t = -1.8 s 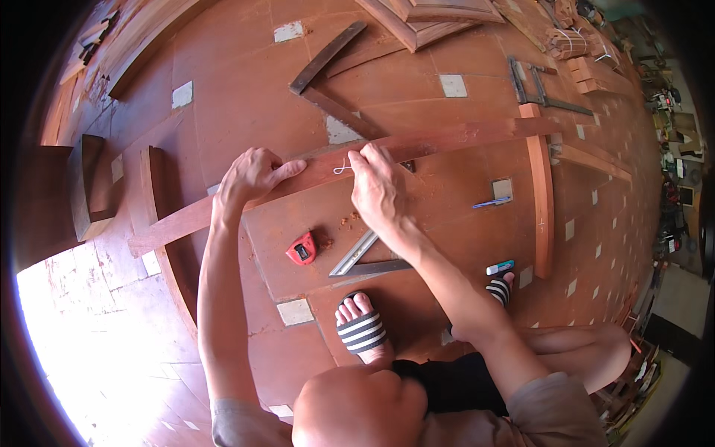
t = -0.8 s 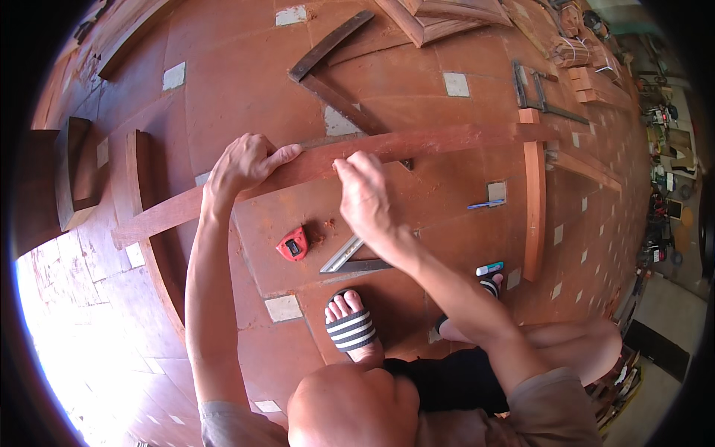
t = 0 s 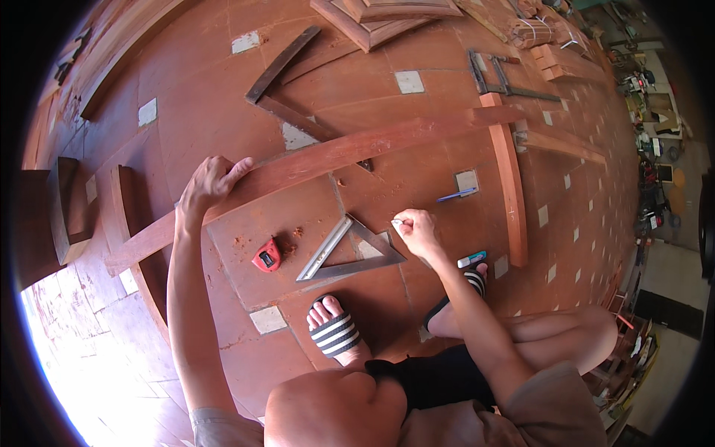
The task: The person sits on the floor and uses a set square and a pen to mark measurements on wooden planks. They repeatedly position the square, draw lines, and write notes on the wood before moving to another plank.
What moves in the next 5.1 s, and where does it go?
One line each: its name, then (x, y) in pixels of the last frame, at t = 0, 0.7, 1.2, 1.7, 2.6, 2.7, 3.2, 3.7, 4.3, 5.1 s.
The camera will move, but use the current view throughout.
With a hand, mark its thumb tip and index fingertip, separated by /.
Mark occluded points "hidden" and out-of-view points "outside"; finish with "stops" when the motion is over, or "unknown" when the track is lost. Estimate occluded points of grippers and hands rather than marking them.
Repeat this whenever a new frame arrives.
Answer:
turquoise correction pen: (474, 258) (474, 258) (474, 258) (468, 261) (390, 228) (391, 227) (482, 130) (369, 133) stops
white correction pen cap: (464, 263) hidden hidden (461, 263) (372, 253) (377, 250) hidden hidden hidden hidden
flat dark scraper blade: (398, 222) (416, 244) stops
left hand: (251, 158)/(223, 180) (221, 149)/(209, 152) (295, 271)/(289, 263) (277, 258)/(268, 242) (384, 257)/(364, 258) (385, 255)/(367, 255) (321, 261)/(305, 268) (215, 150)/(208, 170) stops
right hand: (401, 225)/(395, 221) (419, 196)/(415, 183) (419, 211)/(422, 203) (469, 266)/(468, 252) (366, 227)/(370, 240) (363, 216)/(373, 236) (475, 109)/(467, 126) (345, 136)/(365, 147) (345, 136)/(359, 142) (342, 137)/(357, 143)

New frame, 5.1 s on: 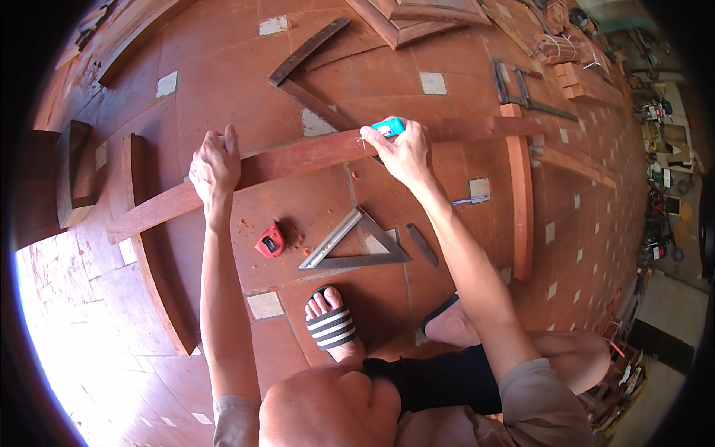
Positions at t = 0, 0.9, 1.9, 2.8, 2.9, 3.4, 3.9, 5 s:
long reddish wooden plank: (328, 150) (337, 148) (339, 157) (337, 171) (337, 172) (335, 157) (343, 148) (343, 148)
turquoise correction pen: (385, 130) (411, 146) (447, 141) (397, 138) (396, 138) (431, 145) (327, 204) (350, 246)
white correction pen cap: hidden hidden hidden hidden (268, 220) (252, 192) (289, 203) hidden
left hand: (231, 127)/(221, 146) (233, 130)/(220, 147) (255, 189)/(250, 184) unknown
right hand: (362, 129)/(377, 137) (383, 144)/(387, 155) (426, 136)/(425, 137) (376, 143)/(391, 148) (376, 145)/(393, 147) (418, 139)/(419, 139) (314, 207)/(321, 199) (331, 252)/(338, 246)

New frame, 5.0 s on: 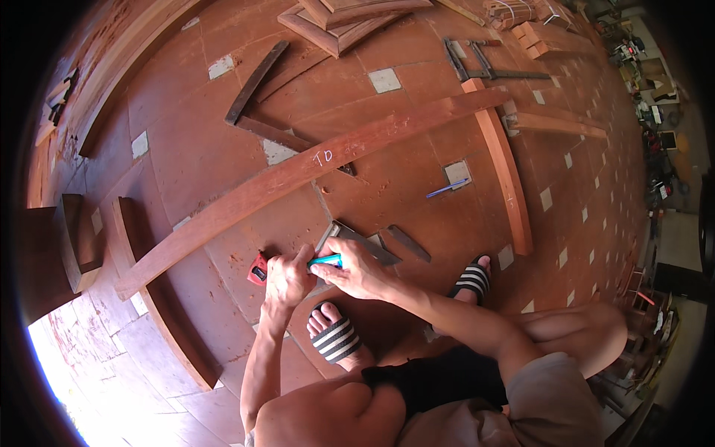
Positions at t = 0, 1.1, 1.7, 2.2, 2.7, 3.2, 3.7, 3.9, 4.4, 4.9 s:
metal triangular set square: (352, 246) (327, 256) (269, 194) (263, 199) (262, 200) (267, 199) (269, 196) (264, 173) (360, 123) (319, 176)
blue ballpoint pen: (448, 188) (448, 188) (426, 161) (411, 173) (403, 178) (388, 182) (383, 179) (373, 163) (292, 167) (311, 134)
turquoise correction pen: (326, 261) (353, 217) stops
left hand: (315, 262)/(309, 260) (294, 251)/(290, 234) (240, 182)/(242, 165) (238, 189)/(241, 172) (239, 193)/(242, 176) (243, 190)/(244, 174) (242, 189)/(244, 173) (241, 171)/(243, 161) (320, 146)/(323, 125) (305, 184)/(321, 187)
right hand: (314, 270)/(320, 263) (461, 193)/(459, 185) (438, 189)/(444, 190) (405, 194)/(407, 196) (402, 200)/(406, 202) (387, 207)/(390, 209) (380, 206)/(383, 206) (387, 179)/(376, 179) (328, 153)/(317, 141) (333, 145)/(321, 129)

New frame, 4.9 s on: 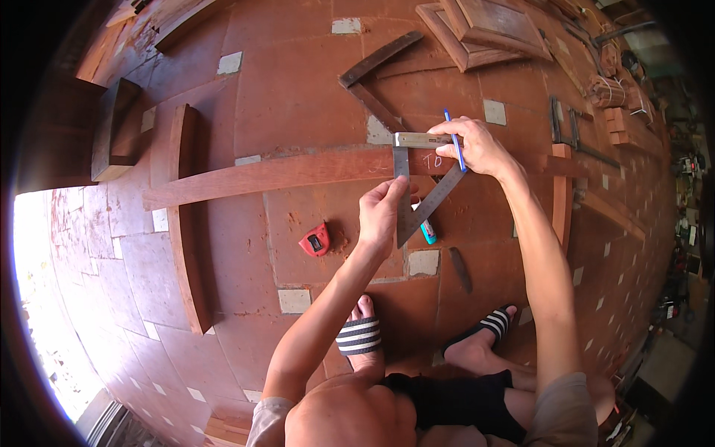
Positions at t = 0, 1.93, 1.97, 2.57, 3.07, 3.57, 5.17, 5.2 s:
metal triangular set square: (422, 177) (421, 182) (422, 182) (423, 180) (423, 186) (423, 183) (449, 174) (450, 174)
blue ballpoint pen: (455, 140) (444, 116) (435, 114) (415, 97) (380, 138) (368, 124) (461, 140) (460, 140)
left hand: (401, 177)/(412, 186) (401, 180)/(410, 184) (400, 180)/(409, 184) (401, 176)/(410, 180) (402, 176)/(410, 181) (400, 175)/(411, 180) (364, 108)/(363, 112) (366, 106)/(365, 112)
right hand: (439, 152)/(433, 132) (417, 130)/(406, 125) (411, 128)/(399, 128) (405, 118)/(407, 107) (379, 151)/(392, 151) (372, 134)/(384, 130) (449, 154)/(440, 136) (448, 155)/(439, 138)

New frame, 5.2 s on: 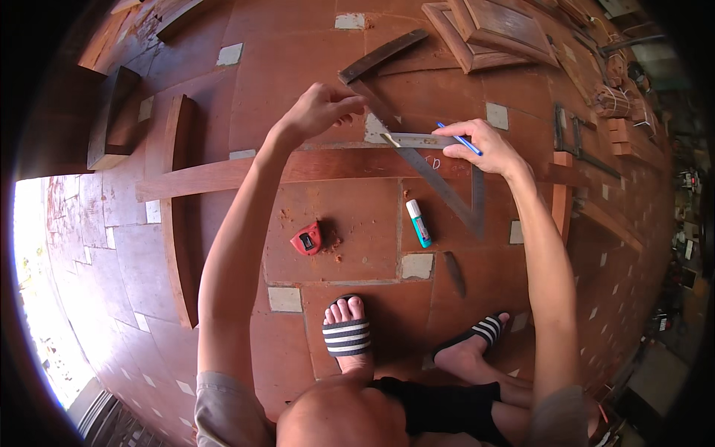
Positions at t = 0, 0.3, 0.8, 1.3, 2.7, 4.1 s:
metal triangular set square: (448, 173) (446, 169) (446, 169) (445, 170) (451, 166) (348, 169)
blue ballpoint pen: (460, 139) (459, 137) (459, 137) (466, 132) (417, 181) (411, 236)
left hand: (365, 99)/(364, 105) (421, 124)/(411, 129) (426, 148)/(429, 139) (429, 149)/(426, 142) (427, 150)/(424, 143) (370, 144)/(377, 129)
right hand: (447, 153)/(439, 135) (444, 150)/(437, 131) (443, 149)/(439, 129) (449, 141)/(446, 114) (406, 168)/(404, 152) (409, 219)/(401, 208)

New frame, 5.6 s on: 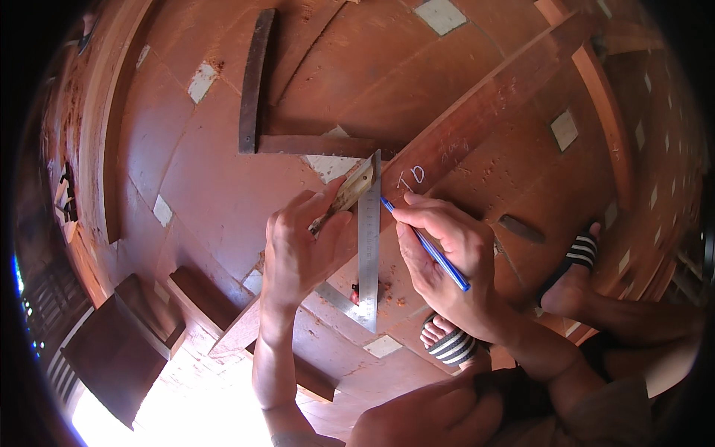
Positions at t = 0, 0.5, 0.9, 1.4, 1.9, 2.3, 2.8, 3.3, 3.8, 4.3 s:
long reddish wooden plank: (393, 188) (393, 188) (393, 188) (393, 188) (393, 188) (306, 238) (275, 308) (245, 350) stops
metal triangular set square: (352, 246) (350, 243) (318, 336) (352, 395) (320, 329) (287, 336) (258, 352) (256, 357) stops
blue ballpoint pen: (426, 245) (423, 135) (304, 235) (337, 344) (295, 292) (257, 327) (226, 331) (232, 337) stops
left hand: (341, 218)/(339, 183) (344, 201)/(338, 167) (299, 291)/(266, 255) (337, 373)/(297, 352) (220, 368)/(221, 352) (211, 331)/(223, 324) (227, 339)/(249, 347) (257, 367)/(274, 361) stops
right hand: (404, 225)/(401, 208) (394, 141)/(395, 143) (309, 276)/(275, 228) (346, 363)/(320, 346) (305, 317)/(300, 293) (265, 335)/(256, 312) (239, 341)/(228, 330) (243, 346)/(230, 334) stops

